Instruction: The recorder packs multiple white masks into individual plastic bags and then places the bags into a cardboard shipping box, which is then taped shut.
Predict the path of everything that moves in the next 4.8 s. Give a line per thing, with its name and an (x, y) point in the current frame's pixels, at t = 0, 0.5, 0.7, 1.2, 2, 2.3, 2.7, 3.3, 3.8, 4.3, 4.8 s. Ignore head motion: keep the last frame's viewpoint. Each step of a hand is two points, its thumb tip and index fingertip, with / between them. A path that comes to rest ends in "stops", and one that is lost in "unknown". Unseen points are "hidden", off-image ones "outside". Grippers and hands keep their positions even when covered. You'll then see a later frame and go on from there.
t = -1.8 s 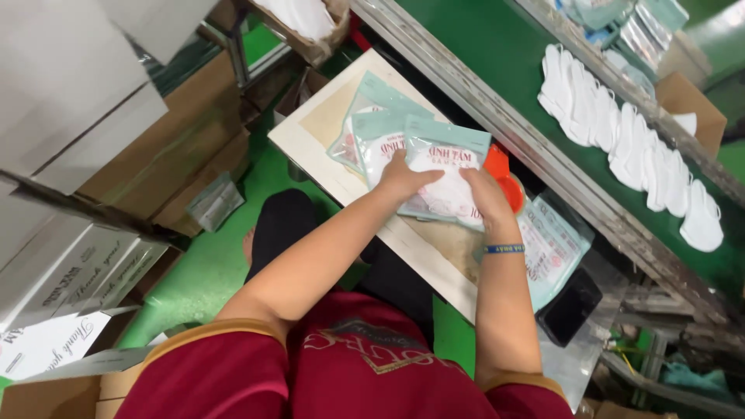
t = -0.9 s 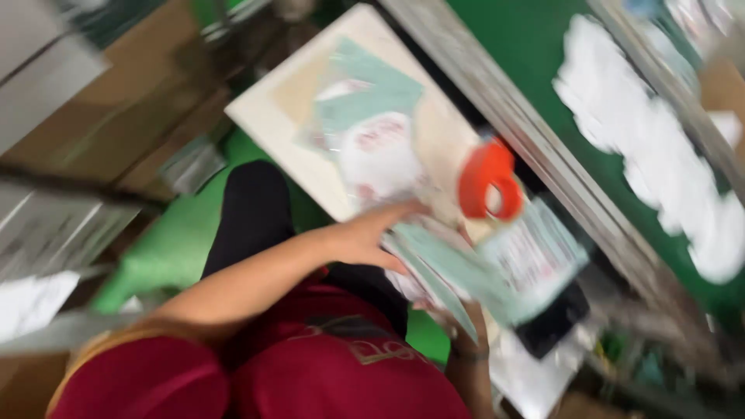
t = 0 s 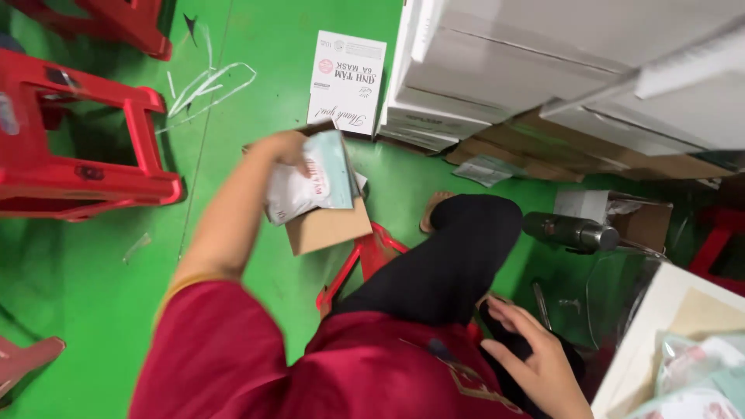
bunch of filled teal mask bags: (312, 175) (330, 189) (331, 178) (368, 198) (368, 198) hidden hidden hidden hidden hidden hidden
bunch of filled teal mask bags: (704, 382) (704, 382) (704, 382) (704, 382) (617, 322) (317, 172) (329, 172) hidden hidden hidden hidden
left hand: (303, 177)/(305, 153) (324, 193)/(319, 160) (322, 175)/(320, 165) (673, 376)/(666, 350) (576, 320)/(601, 278) (294, 182)/(300, 155) (314, 152)/(311, 144) (387, 184)/(382, 174) outside outside outside
right hand: (485, 349)/(490, 299) (465, 341)/(472, 299) (472, 338)/(481, 303) outside (590, 387)/(666, 378) (540, 362)/(544, 338) (514, 357)/(522, 329) outside outside outside outside

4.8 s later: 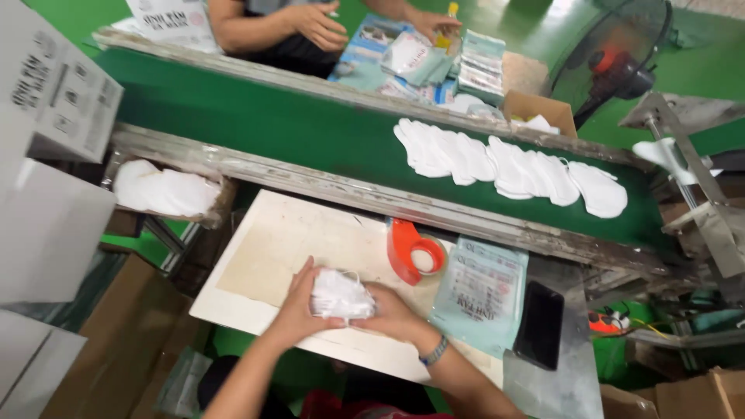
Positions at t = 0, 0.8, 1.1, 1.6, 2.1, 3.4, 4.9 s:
stack of white masks: (341, 296) (357, 320) (363, 330) (435, 390) (457, 402) (401, 315) (405, 380)
teal plastic zip bag: (481, 291) (481, 291) (481, 291) (484, 291) (486, 295) (430, 288) (406, 370)
left hand: (340, 327)/(326, 270) (325, 326)/(338, 304) (355, 360)/(356, 326) (425, 396)/(447, 342) (450, 403)/(448, 368) (398, 318)/(393, 302) (380, 354)/(370, 320)
right hand: (352, 327)/(348, 294) (353, 343)/(352, 311) (357, 364)/(355, 331) (470, 341)/(473, 339) (477, 320)/(466, 304) (421, 332)/(414, 305) (404, 347)/(400, 337)

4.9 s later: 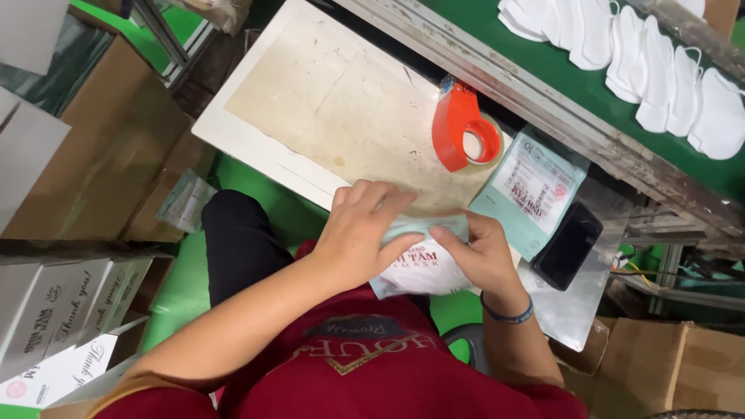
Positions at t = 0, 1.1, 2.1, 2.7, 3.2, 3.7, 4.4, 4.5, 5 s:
stack of white masks: (421, 265) (412, 195) (328, 91) stops
teal plastic zip bag: (421, 256) (424, 179) (332, 74) stops
stack of white masks: (553, 21) (553, 21) (537, 6) (387, 200) (410, 218) (372, 210) (443, 288) (442, 290) (433, 224)
teal plastic zip bag: (536, 191) (536, 191) (536, 191) (536, 191) (536, 191) (536, 191) (515, 199) (516, 200) (490, 219)
left hand: (414, 236)/(413, 196) (405, 146)/(400, 131) (537, 22)/outside (384, 219)/(384, 162) (388, 230)/(398, 187) (354, 217)/(360, 195) (438, 288)/(453, 254) (438, 289)/(450, 256) (424, 219)/(436, 200)
right hand: (433, 234)/(430, 223) (453, 154)/(448, 150) (576, 32)/(576, 24) (388, 206)/(388, 193) (385, 215)/(388, 186) (516, 232)/(516, 213) (500, 236)/(500, 217) (499, 234)/(501, 211) (494, 218)/(480, 207)

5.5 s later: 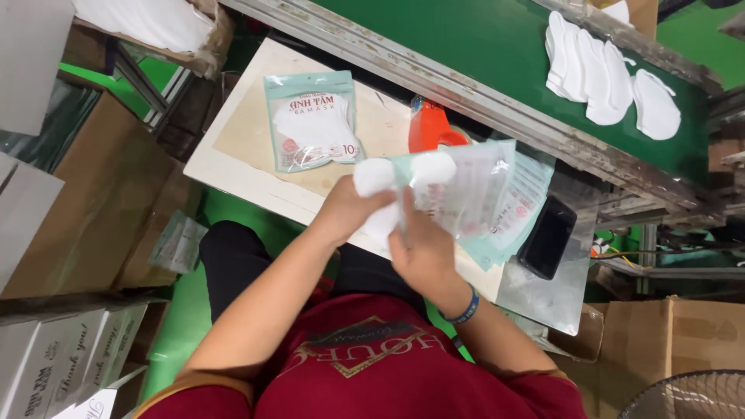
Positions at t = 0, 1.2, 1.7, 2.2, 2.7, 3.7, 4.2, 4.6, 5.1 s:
stack of white masks: (393, 192) (406, 270) (330, 116) stops
teal plastic zip bag: (456, 189) (405, 261) (330, 110) stops
stack of white masks: (588, 68) (588, 68) (588, 68) (538, 48) (482, 16) (391, 219) (394, 229) (404, 237) (430, 279)
left hand: (391, 197)/(395, 185) (399, 251)/(397, 244) (334, 96)/(339, 78) (441, 72)/(431, 45) (478, 40)/(450, 3) (380, 231)/(384, 205) (382, 229)/(387, 195) (383, 277)/(402, 223) (418, 284)/(442, 257)
right hand: (400, 222)/(408, 186) (416, 251)/(414, 245) (446, 156)/(464, 119) (535, 76)/(557, 74) (505, 46)/(538, 31) (390, 236)/(411, 195) (392, 228)/(398, 211) (430, 226)/(434, 211) (463, 235)/(467, 234)

